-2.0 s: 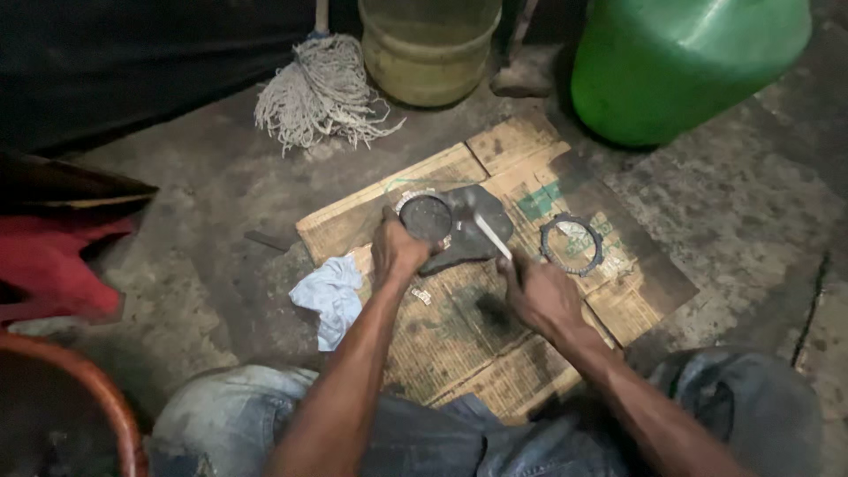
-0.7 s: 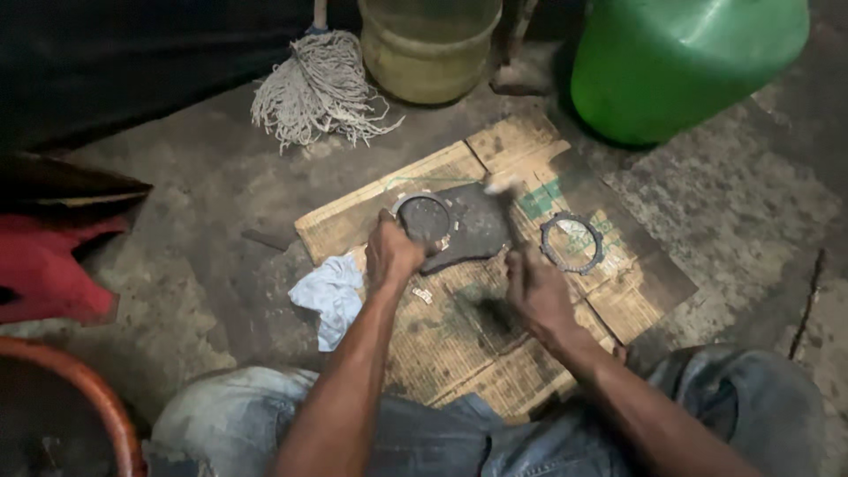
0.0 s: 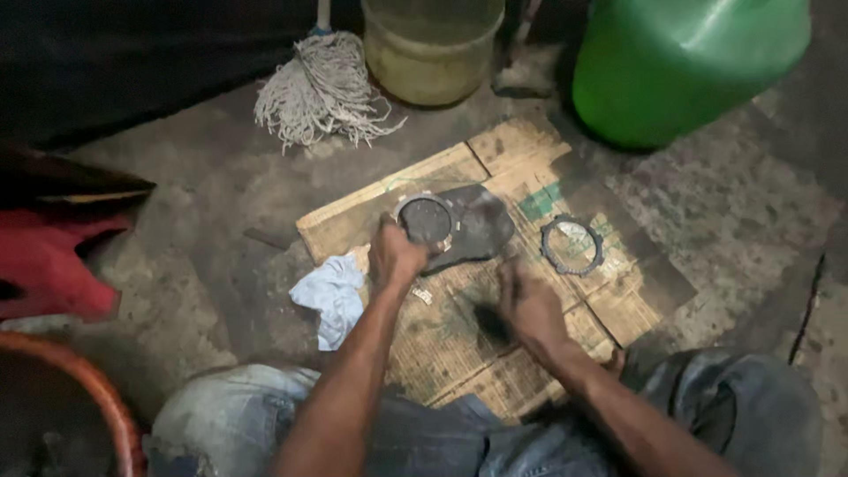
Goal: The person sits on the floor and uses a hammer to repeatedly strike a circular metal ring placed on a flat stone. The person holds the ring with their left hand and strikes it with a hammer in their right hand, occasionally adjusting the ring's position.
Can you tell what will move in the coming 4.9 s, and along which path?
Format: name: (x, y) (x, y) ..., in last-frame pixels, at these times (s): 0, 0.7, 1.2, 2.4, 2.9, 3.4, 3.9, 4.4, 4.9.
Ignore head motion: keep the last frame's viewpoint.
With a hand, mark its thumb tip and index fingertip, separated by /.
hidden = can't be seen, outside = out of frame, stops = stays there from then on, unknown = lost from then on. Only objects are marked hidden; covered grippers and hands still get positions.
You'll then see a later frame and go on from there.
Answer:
open-ended steel wrench: (504, 242) (488, 254) (485, 244) (507, 231) (479, 267) (495, 242) (498, 243) (486, 248) (506, 233)
right hand: (501, 271)/(506, 273) (488, 284)/(500, 273) (494, 275)/(505, 275) (510, 262)/(507, 265) (489, 289)/(492, 289) (507, 272)/(507, 278) (501, 270)/(506, 269) (495, 274)/(503, 277) (511, 263)/(513, 268)

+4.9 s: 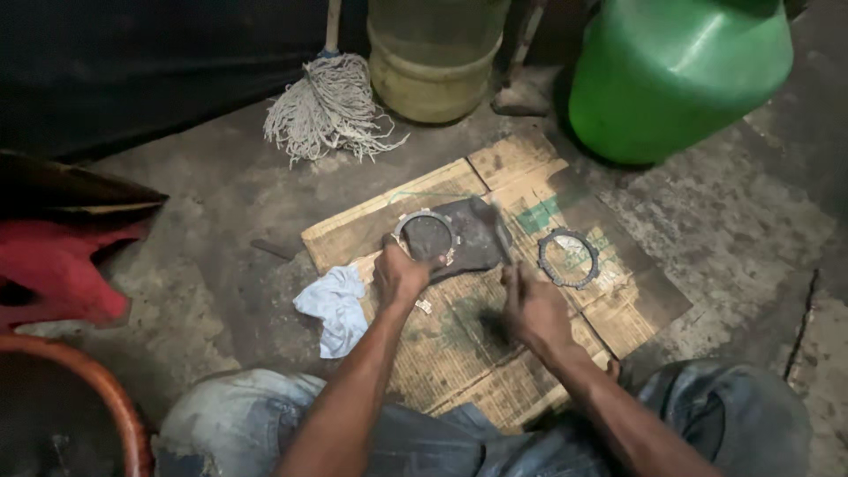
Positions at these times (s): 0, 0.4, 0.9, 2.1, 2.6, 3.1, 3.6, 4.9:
open-ended steel wrench: (505, 244) (487, 268) (495, 255) (483, 273) (493, 261) (484, 274) (499, 251) (497, 258)
left hand: (445, 258)/(398, 243) (444, 260)/(394, 243) (442, 256)/(396, 244) (444, 260)/(396, 245) (444, 259)/(397, 244) (445, 260)/(396, 244) (442, 261)/(395, 246) (378, 244)/(379, 239)
right hand: (509, 273)/(512, 278) (493, 294)/(508, 296) (510, 287)/(512, 285) (493, 302)/(500, 303) (502, 287)/(507, 290) (495, 299)/(502, 298) (510, 281)/(509, 284) (500, 280)/(507, 277)

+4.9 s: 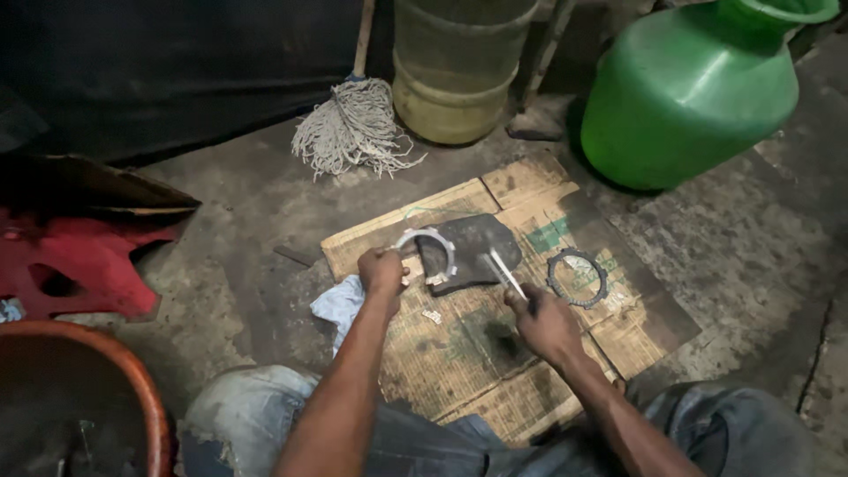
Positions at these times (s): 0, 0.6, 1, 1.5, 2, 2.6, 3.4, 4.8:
silver toothed metal ring: (424, 254) (398, 250) (432, 246) stops
open-ended steel wrench: (507, 274) (488, 291) (526, 263) (510, 257) (496, 265) (487, 275) (500, 255) (484, 279)
left hand: (394, 256)/(395, 252) (368, 236)/(373, 246) (406, 231)/(410, 238) (413, 222)/(404, 234) (411, 226)/(403, 239) stops
right hand: (510, 296)/(517, 294) (496, 309)/(502, 306) (527, 286)/(529, 287) (513, 278)/(521, 283) (510, 287)/(513, 297) (500, 294)/(509, 299) (510, 273)/(512, 286) (492, 294)/(500, 304)

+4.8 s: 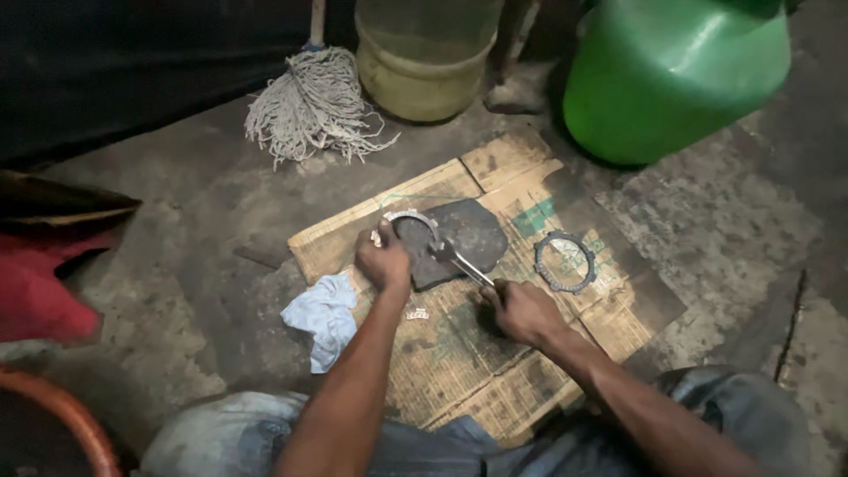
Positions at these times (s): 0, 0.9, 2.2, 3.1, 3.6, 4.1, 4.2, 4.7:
open-ended steel wrench: (473, 270) (484, 259) (501, 238) (478, 264) (496, 238) (475, 268) (490, 247) (474, 270)
right hand: (484, 287)/(491, 296) (491, 275)/(500, 288) (511, 263)/(509, 266) (492, 283)/(498, 289) (505, 268)/(503, 274) (490, 288)/(495, 291) (500, 272)/(503, 275) (485, 294)/(490, 296)

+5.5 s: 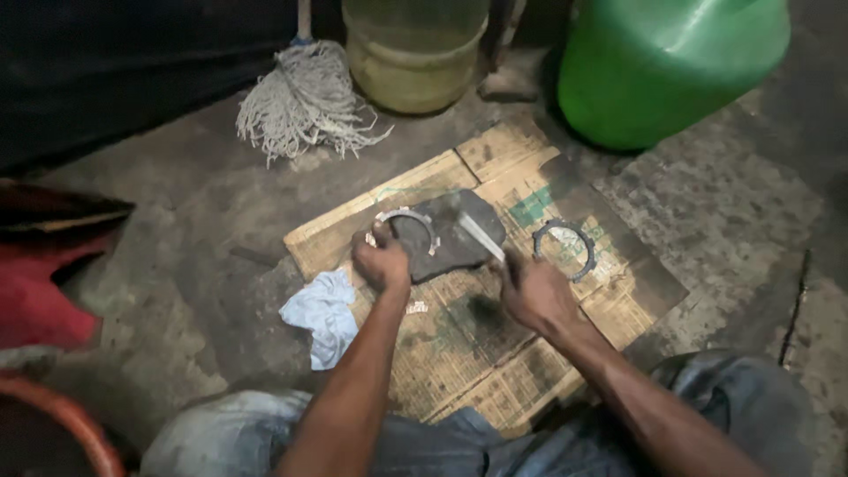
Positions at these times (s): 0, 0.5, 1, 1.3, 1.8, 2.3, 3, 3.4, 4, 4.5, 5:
open-ended steel wrench: (485, 240) (492, 241) (480, 247) (470, 257) (493, 246) (476, 240) (483, 236) (499, 227) (481, 243) (497, 230) (475, 253)
right hand: (501, 267)/(502, 265) (498, 267)/(501, 266) (493, 272)/(501, 271) (483, 280)/(493, 282) (493, 265)/(501, 262) (488, 268)/(496, 260) (492, 262)/(496, 252) (502, 261)/(506, 261) (494, 265)/(503, 268) (504, 252)/(507, 256) (486, 277)/(499, 274)

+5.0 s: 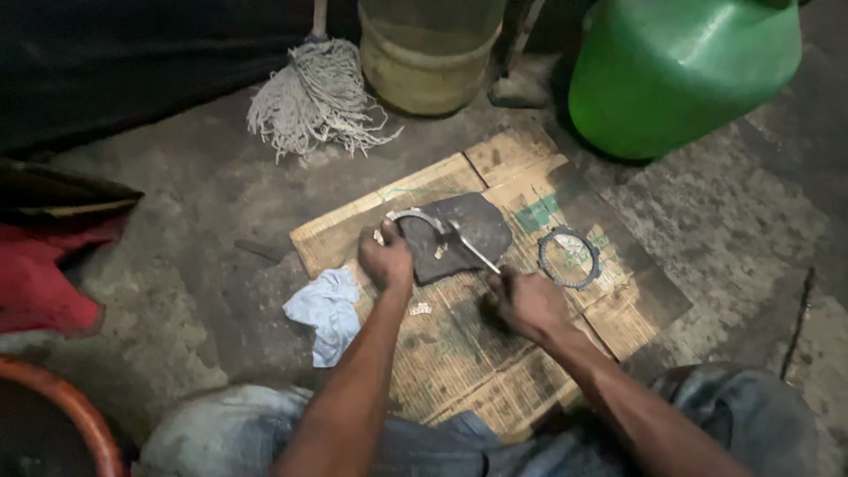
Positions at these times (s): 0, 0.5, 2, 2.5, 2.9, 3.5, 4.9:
open-ended steel wrench: (480, 256) (501, 229) (482, 252) (480, 258) (480, 259) (479, 267) (494, 248)
right hand: (490, 280)/(504, 278) (509, 259)/(517, 264) (496, 277)/(507, 283) (487, 279)/(500, 278) (494, 279)/(503, 283) (488, 284)/(497, 291) (503, 278)/(505, 284)

